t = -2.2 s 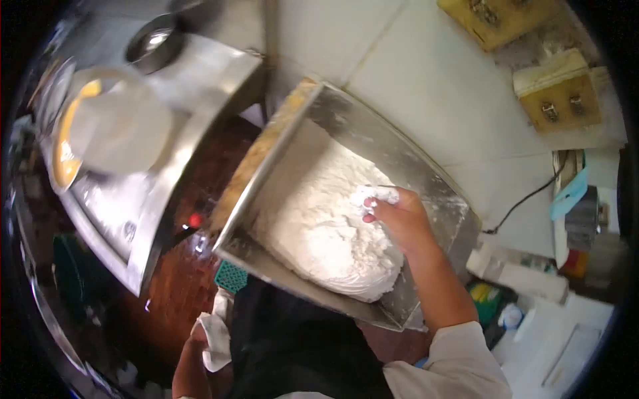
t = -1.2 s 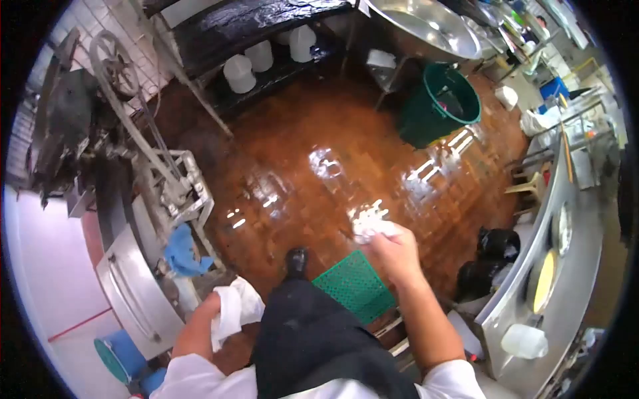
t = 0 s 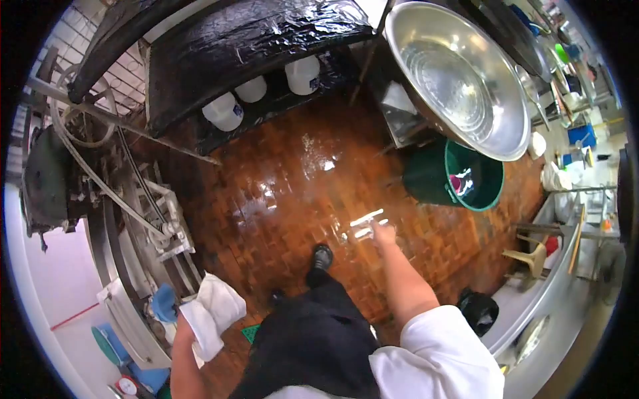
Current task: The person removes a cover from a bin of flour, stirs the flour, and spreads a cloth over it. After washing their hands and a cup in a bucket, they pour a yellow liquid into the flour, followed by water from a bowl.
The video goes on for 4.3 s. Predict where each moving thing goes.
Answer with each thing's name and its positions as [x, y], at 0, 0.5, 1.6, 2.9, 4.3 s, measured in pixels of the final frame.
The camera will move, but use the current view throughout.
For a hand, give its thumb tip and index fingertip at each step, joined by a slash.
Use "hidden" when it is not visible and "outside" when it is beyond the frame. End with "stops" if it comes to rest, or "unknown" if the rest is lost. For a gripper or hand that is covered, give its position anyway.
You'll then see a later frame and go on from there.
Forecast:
white cloth: [213, 313] [212, 265] outside outside outside
left hand: [200, 307]/[200, 303] [210, 255]/[213, 258] outside outside outside
right hand: [369, 218]/[371, 227] [371, 241]/[395, 232] outside/[234, 398] outside/[214, 398] outside

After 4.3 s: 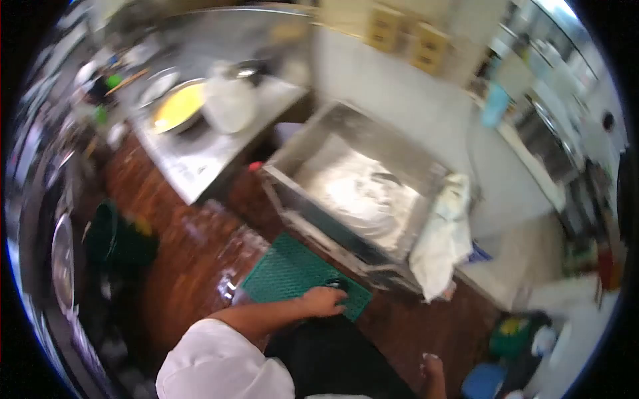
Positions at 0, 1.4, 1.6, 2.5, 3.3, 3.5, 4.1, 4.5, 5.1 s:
pink plastic cup: [98, 247] [98, 247] [98, 247] [128, 246] [90, 201] [92, 191] [96, 174] [98, 186] [124, 241]

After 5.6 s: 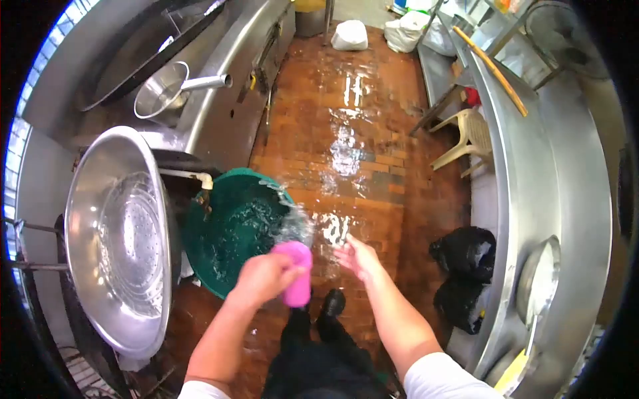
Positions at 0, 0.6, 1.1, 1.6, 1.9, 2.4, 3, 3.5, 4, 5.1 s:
pink plastic cup: [294, 272] [355, 317] [402, 295] [402, 296] [401, 270] [257, 272] [338, 254] [359, 252] [401, 294] [364, 277]
left hand: [301, 269]/[289, 267] [379, 292]/[360, 285] [377, 278]/[374, 282] [377, 242]/[377, 240] [407, 263]/[399, 241] [267, 269]/[248, 253] [329, 271]/[322, 231] [370, 265]/[346, 224] [368, 225]/[367, 220] [387, 295]/[387, 258]
right hand: [350, 236]/[342, 243] [353, 228]/[353, 240] [396, 309]/[391, 262] [414, 277]/[383, 282] [393, 270]/[394, 256] [373, 301]/[376, 299] [347, 218]/[340, 224] [378, 263]/[376, 240] [390, 312]/[403, 273] [375, 242]/[363, 243]

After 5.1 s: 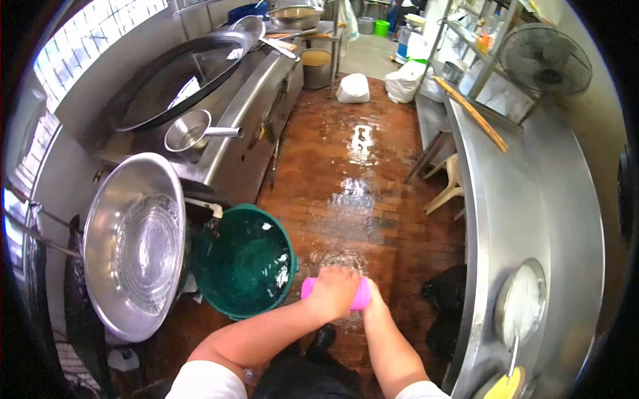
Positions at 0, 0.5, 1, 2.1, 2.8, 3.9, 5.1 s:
pink plastic cup: [336, 293] [269, 267] [267, 288] hidden hidden hidden hidden
left hand: [351, 305]/[351, 274] [274, 283]/[258, 257] [303, 332]/[311, 312] outside outside outside outside
right hand: [353, 270]/[343, 271] [375, 301]/[380, 295] outside/[339, 398] outside unknown

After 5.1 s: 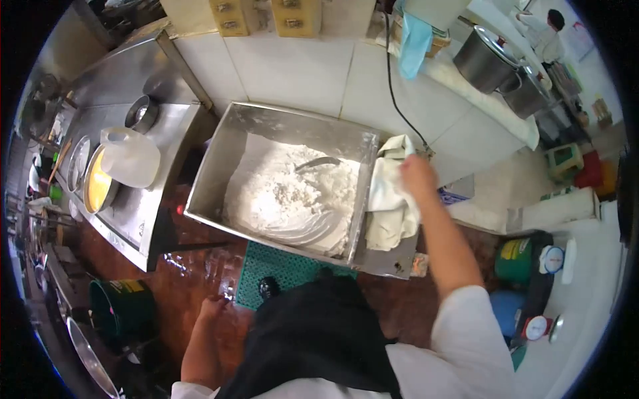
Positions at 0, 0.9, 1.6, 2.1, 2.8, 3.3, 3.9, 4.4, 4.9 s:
white cloth: [392, 195] [395, 197] [426, 225] [555, 295] [527, 343] [487, 360] [448, 374] [464, 355] [509, 333]
left hand: [226, 298]/[225, 299] [222, 292]/[224, 291] [218, 322]/[219, 322] [266, 299]/[265, 299] [302, 307]/[299, 309] [294, 303]/[291, 303] [273, 305]/[271, 300] [328, 317]/[321, 312] [481, 331]/[501, 303]
right hand: [404, 166]/[407, 166] [429, 250]/[436, 243] [472, 209]/[474, 211] [546, 317]/[549, 318] [533, 362]/[532, 361] [520, 365]/[521, 363] [486, 363]/[486, 365] [485, 369]/[483, 374] [527, 368]/[520, 373]

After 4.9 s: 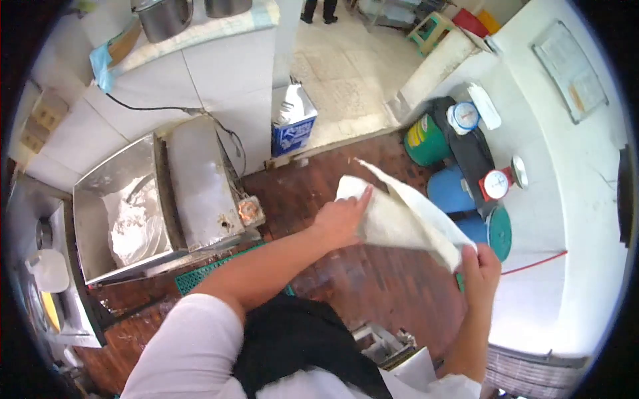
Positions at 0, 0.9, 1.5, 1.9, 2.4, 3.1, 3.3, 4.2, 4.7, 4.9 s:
white cloth: [404, 217] [347, 223] [189, 175] stops
left hand: [363, 236]/[365, 191] [303, 247]/[310, 214] [180, 270]/[174, 250] [176, 314]/[176, 308] [161, 322]/[164, 322] [189, 363]/[191, 362] [189, 366]/[191, 366] [181, 354]/[183, 353] [186, 358]/[188, 357] [195, 363]/[198, 363]
right hand: [468, 248]/[466, 258] [358, 231]/[361, 207] [186, 188]/[196, 158] [182, 177]/[185, 162] [234, 220]/[232, 204] [239, 217]/[236, 204] [235, 215]/[237, 207] [240, 195]/[251, 178] stops

